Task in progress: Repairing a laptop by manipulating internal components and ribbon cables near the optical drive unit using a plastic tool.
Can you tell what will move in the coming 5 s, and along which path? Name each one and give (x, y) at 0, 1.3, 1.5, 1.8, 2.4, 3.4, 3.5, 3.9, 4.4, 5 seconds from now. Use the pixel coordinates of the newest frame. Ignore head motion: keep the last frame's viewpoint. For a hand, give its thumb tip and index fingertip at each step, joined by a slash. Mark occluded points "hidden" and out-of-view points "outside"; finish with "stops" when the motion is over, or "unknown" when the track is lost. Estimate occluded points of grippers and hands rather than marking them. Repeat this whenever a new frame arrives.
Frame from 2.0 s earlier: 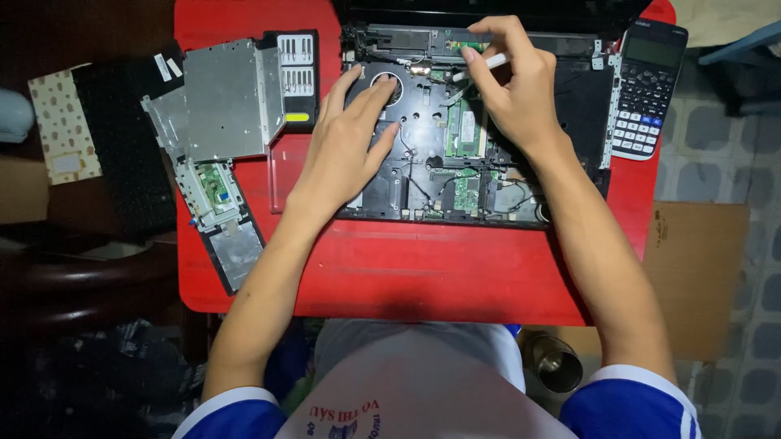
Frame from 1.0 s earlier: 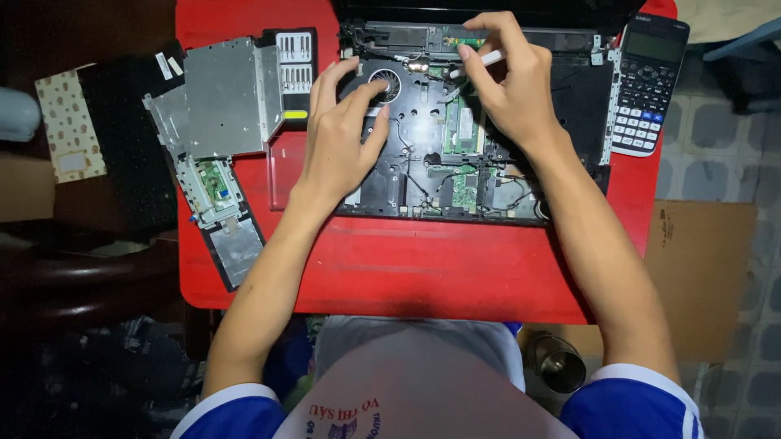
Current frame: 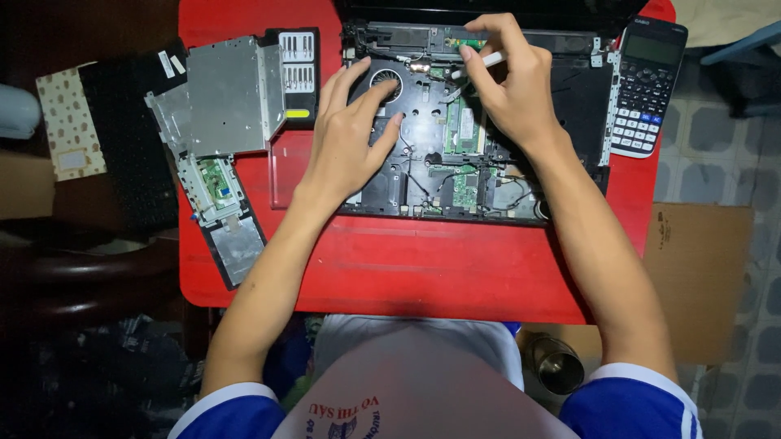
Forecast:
white precision screwdriver: (481, 63) (481, 64) (482, 63) (469, 70) (461, 73) stops
left hand: (397, 113)/(394, 85) (402, 113)/(380, 68) (410, 119)/(392, 76) (404, 114)/(383, 70) (400, 109)/(378, 67) (403, 109)/(383, 68) (403, 110)/(375, 66) (407, 113)/(390, 71) (416, 119)/(395, 79) (414, 121)/(394, 78)
right hand: (464, 49)/(469, 32) (465, 49)/(470, 30) (464, 49)/(469, 30) (454, 57)/(456, 41) (440, 66)/(439, 52) (441, 72)/(436, 57) stops

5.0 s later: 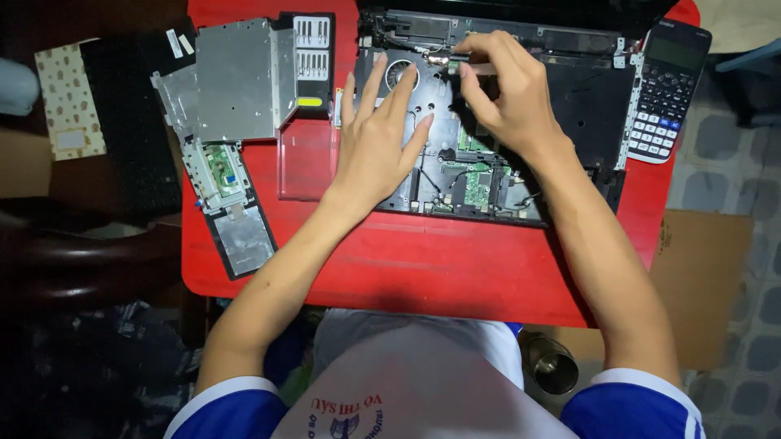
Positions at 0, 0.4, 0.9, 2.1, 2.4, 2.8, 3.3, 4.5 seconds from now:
right hand: (464, 62)/(461, 51) (447, 75)/(453, 69) (453, 71)/(450, 59) stops

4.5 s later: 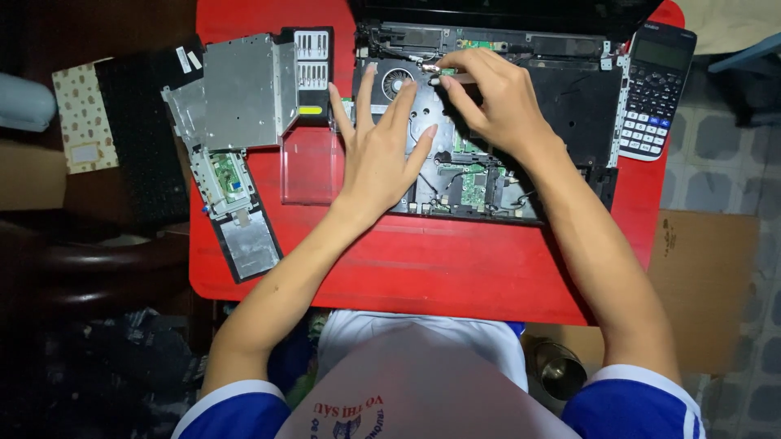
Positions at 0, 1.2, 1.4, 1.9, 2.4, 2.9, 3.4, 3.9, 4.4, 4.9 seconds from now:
left hand: (434, 126)/(413, 84) (432, 121)/(407, 79) (428, 118)/(397, 78) (428, 120)/(405, 77) (424, 118)/(401, 81) (422, 114)/(399, 79) (420, 114)/(401, 77) (423, 114)/(403, 81) (437, 126)/(416, 84) (445, 133)/(411, 73)

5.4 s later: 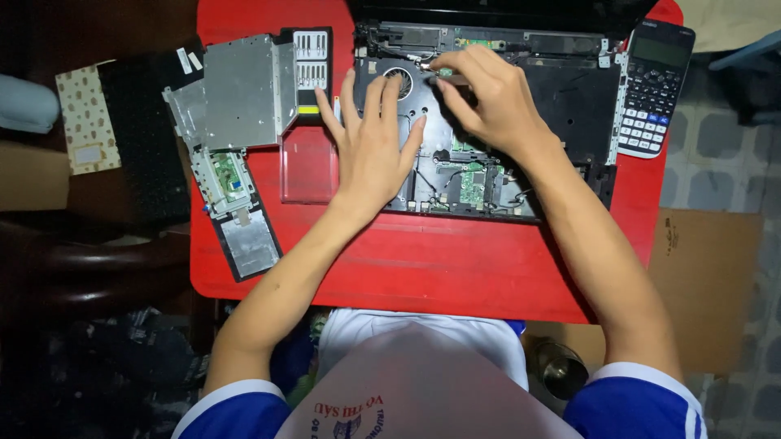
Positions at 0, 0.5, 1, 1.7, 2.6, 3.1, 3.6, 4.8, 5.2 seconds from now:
white precision screwdriver: (460, 80) (470, 79) (473, 92) (468, 96) (447, 104) (465, 91) (451, 104) (585, 22) (598, 95)
left hand: (422, 116)/(397, 81) (415, 114)/(407, 85) (427, 125)/(418, 80) (429, 126)/(412, 73) (424, 121)/(418, 80) (399, 115)/(399, 73) (390, 110)/(408, 77) (422, 124)/(419, 78) (425, 123)/(420, 76)
right hand: (440, 78)/(437, 69) (452, 71)/(446, 61) (456, 83)/(446, 74) (455, 93)/(440, 71) (425, 104)/(427, 97) (443, 84)/(438, 72) (432, 101)/(424, 88) outside/(591, 21) (587, 78)/(593, 61)

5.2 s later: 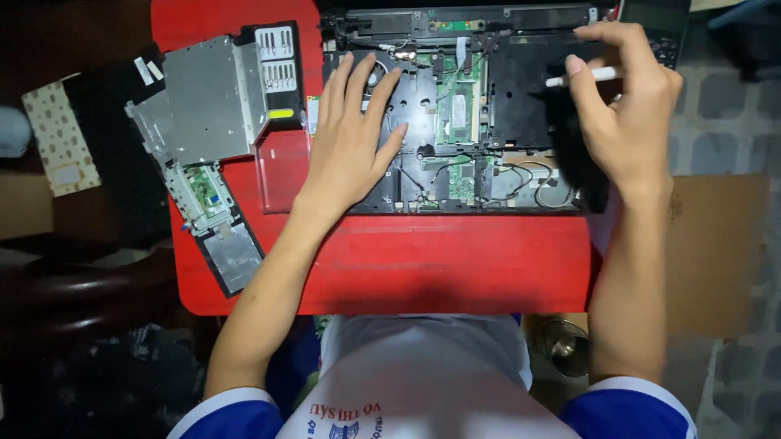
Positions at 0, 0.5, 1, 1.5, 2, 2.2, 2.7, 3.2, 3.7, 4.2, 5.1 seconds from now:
white precision screwdriver: (588, 77) (528, 103) (531, 101) (537, 102) (626, 96) (616, 98) (591, 100) (596, 100) (675, 60) outside outside
right hand: (575, 59)/(581, 40) (506, 86)/(522, 88) (516, 86)/(519, 82) (523, 90)/(527, 71) (621, 71)/(620, 68) (600, 78)/(598, 74) (579, 89)/(575, 62) (572, 83)/(574, 79) (662, 48)/(683, 13) outside outside

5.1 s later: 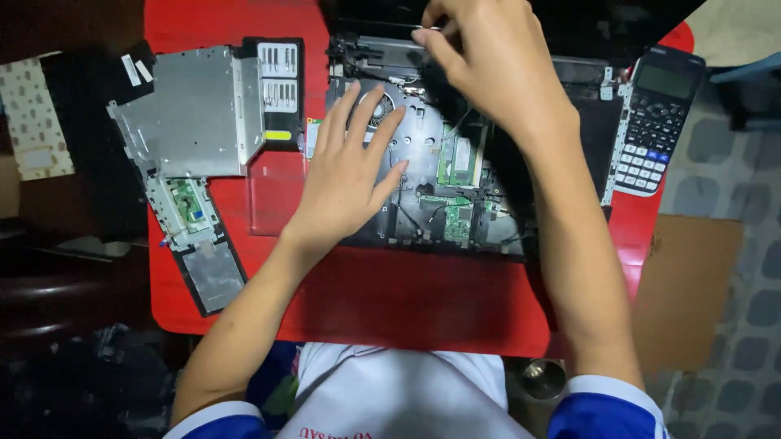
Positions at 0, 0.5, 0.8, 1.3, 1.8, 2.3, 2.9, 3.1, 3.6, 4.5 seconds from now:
white precision screwdriver: (442, 29) (451, 25) (437, 31) (426, 40) (429, 31) (431, 34) (445, 32) (454, 29) (437, 33) (430, 31)
left hand: (406, 158)/(400, 108) (404, 158)/(402, 109) (404, 159)/(400, 109) (405, 160)/(400, 110) (402, 159)/(403, 113) (404, 159)/(402, 109) (404, 158)/(404, 109) (404, 159)/(403, 111) (402, 154)/(403, 111) (436, 130)/(414, 74)
right hand: (423, 33)/(433, 28) (426, 21)/(438, 27) (431, 33)/(433, 16) (432, 54)/(411, 23) (425, 46)/(428, 25) (426, 36)/outside (423, 37)/(415, 6) (431, 38)/(436, 11) (420, 36)/(423, 16) (423, 35)/(429, 18)

